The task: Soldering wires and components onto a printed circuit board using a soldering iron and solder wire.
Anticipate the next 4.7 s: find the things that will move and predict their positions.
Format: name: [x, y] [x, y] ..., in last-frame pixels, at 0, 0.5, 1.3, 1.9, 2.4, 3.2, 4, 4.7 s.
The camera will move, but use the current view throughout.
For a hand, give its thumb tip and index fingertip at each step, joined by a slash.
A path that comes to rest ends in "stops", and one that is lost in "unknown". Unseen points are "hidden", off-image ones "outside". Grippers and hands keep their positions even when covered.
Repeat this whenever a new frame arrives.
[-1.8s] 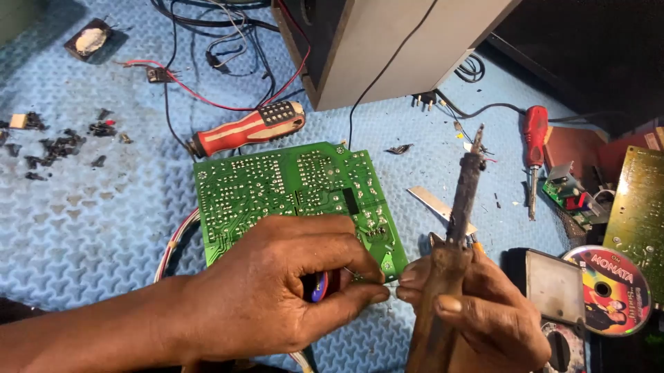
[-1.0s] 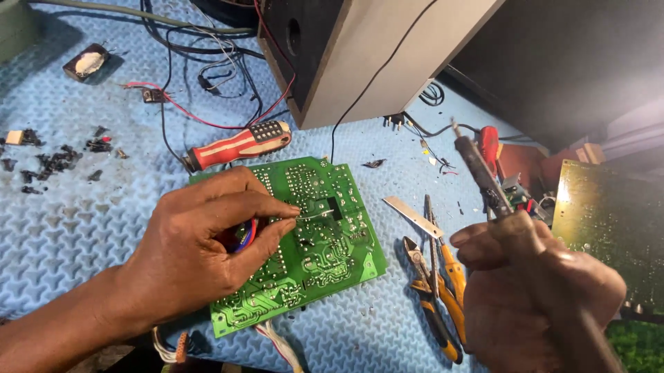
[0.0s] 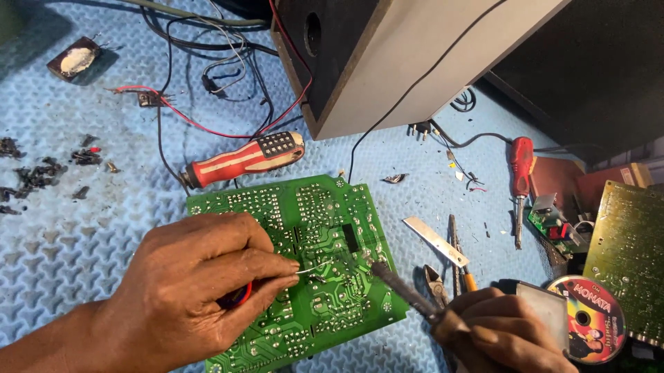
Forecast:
soldering iron with wooden handle: [446, 323] [428, 328] [418, 322] stops
right hand: [446, 332]/[455, 328] [417, 329]/[451, 316] [416, 348]/[442, 308] [440, 363]/[448, 317] [423, 349]/[446, 317] [425, 343]/[447, 314] [447, 366]/[448, 316] [441, 360]/[448, 317]

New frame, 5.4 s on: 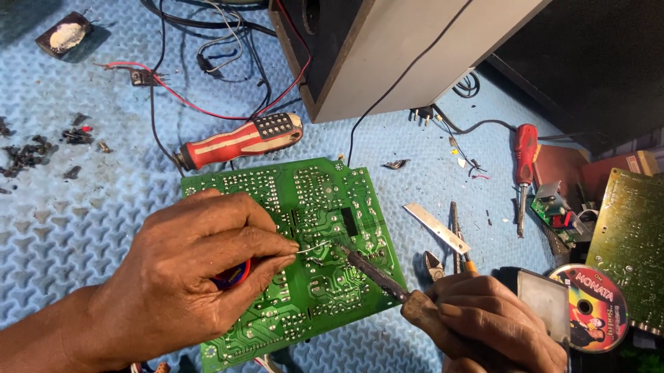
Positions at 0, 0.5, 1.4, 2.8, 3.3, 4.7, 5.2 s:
soldering iron with wooden handle: [421, 309] [424, 310] [419, 307] [417, 306] [428, 307] [407, 300] [404, 301]
red and blue spool of solder wire: [231, 275] [234, 276] [235, 277] [216, 246] [218, 254] [224, 273] [224, 274]
left hand: [292, 255]/[292, 251] [292, 258]/[294, 255] [295, 259]/[296, 257] [279, 225]/[277, 223] [285, 232]/[279, 227] [286, 248]/[277, 254] [286, 248]/[277, 254]
right hand: [425, 325]/[451, 308] [452, 342]/[450, 297] [449, 343]/[427, 293] [450, 335]/[445, 296] [482, 359]/[458, 296] [450, 343]/[435, 287] [448, 343]/[434, 289]

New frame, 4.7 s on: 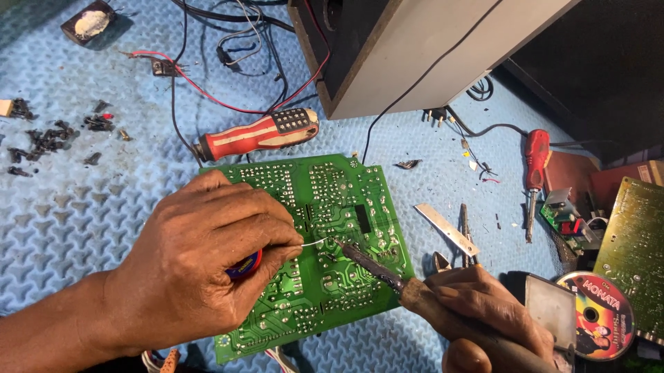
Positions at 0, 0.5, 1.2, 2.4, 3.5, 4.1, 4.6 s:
right hand: [465, 343]/[449, 287] [464, 343]/[448, 289] [457, 345]/[447, 291] [457, 340]/[445, 296] [464, 338]/[433, 291] [462, 346]/[450, 287] [458, 348]/[436, 283]

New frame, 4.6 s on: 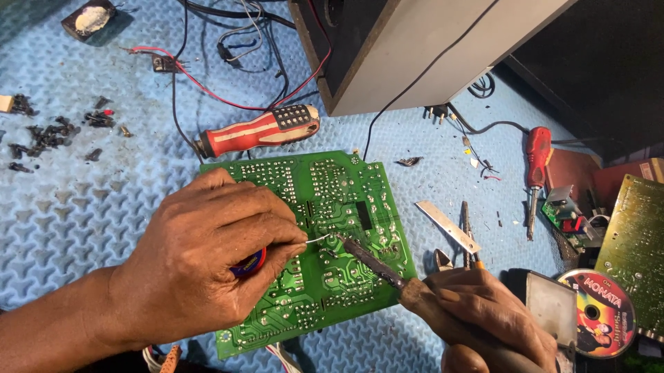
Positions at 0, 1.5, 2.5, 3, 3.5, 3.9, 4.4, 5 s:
soldering iron with wooden handle: [420, 298] [442, 299] [461, 268] [442, 267] [449, 263] [450, 260] [452, 261] [472, 242]
red and blue spool of solder wire: [248, 262] [247, 262] [217, 207] [214, 208] [209, 209] [201, 208] [192, 210] [194, 206]
left hand: [307, 240]/[299, 245] [308, 241]/[297, 245] [278, 188]/[277, 189] [275, 191]/[276, 190] [275, 191]/[275, 191] [269, 191]/[271, 190] [267, 194]/[269, 187] [265, 185]/[264, 182]
right hand: [458, 345]/[436, 280] [499, 359]/[445, 295] [430, 297]/[457, 284] [408, 277]/[434, 281] [418, 270]/[439, 271] [419, 267]/[435, 267] [420, 270]/[434, 267] [460, 273]/[446, 245]

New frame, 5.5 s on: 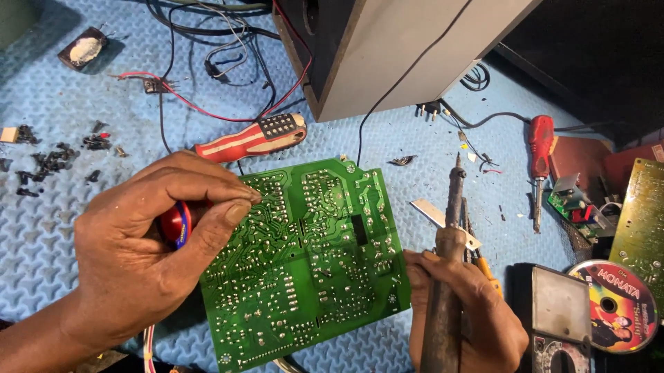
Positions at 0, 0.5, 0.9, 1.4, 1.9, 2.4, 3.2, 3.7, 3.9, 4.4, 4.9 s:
soldering iron with wooden handle: [448, 254] [453, 258] [452, 259] [450, 260] [450, 260] [453, 255] [467, 314] [433, 320] [420, 308] [442, 295] [424, 305]
red and blue spool of solder wire: [174, 224] [169, 233] [171, 232] [169, 233] [168, 233] [182, 226] [233, 256] [239, 274] stops
green printed circuit board: [302, 261] [302, 265] [302, 264] [302, 264] [301, 265] [303, 262] [286, 263] stops
left hand: [244, 204]/[243, 201] [238, 212]/[239, 202] [238, 213]/[239, 203] [237, 215]/[238, 200] [236, 213]/[236, 200] [251, 207]/[248, 202] [298, 240]/[288, 236] [295, 257]/[289, 254] stops
right hand: [411, 258]/[424, 262] [415, 269]/[433, 267] [415, 273]/[430, 267] [411, 268]/[427, 267] [410, 267]/[429, 268] [409, 255]/[429, 258] [475, 340]/[492, 313] [439, 335]/[455, 344] [458, 351]/[442, 297] [489, 304]/[449, 281] [457, 337]/[448, 292]

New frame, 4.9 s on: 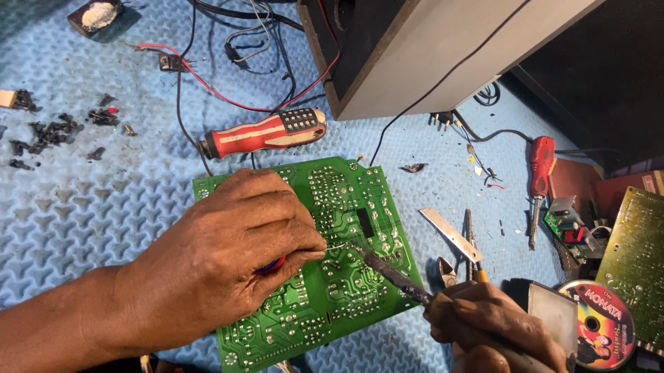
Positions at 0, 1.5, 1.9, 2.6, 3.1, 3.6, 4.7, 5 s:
soldering iron with wooden handle: [444, 311] [417, 328] [414, 326] [413, 327] [433, 330] [420, 327] [431, 309] [427, 307]
left hand: [327, 256]/[324, 252] [327, 251]/[321, 251] [327, 249]/[322, 247] [327, 242]/[322, 243] [324, 241]/[317, 243] [323, 244]/[317, 242] [316, 252]/[315, 244] [313, 252]/[313, 244]
right hand: [478, 345]/[469, 300] [414, 343]/[404, 319] [412, 345]/[404, 321] [411, 347]/[408, 332] [422, 342]/[415, 329] [414, 337]/[407, 318] [469, 348]/[449, 296] [464, 346]/[446, 296]

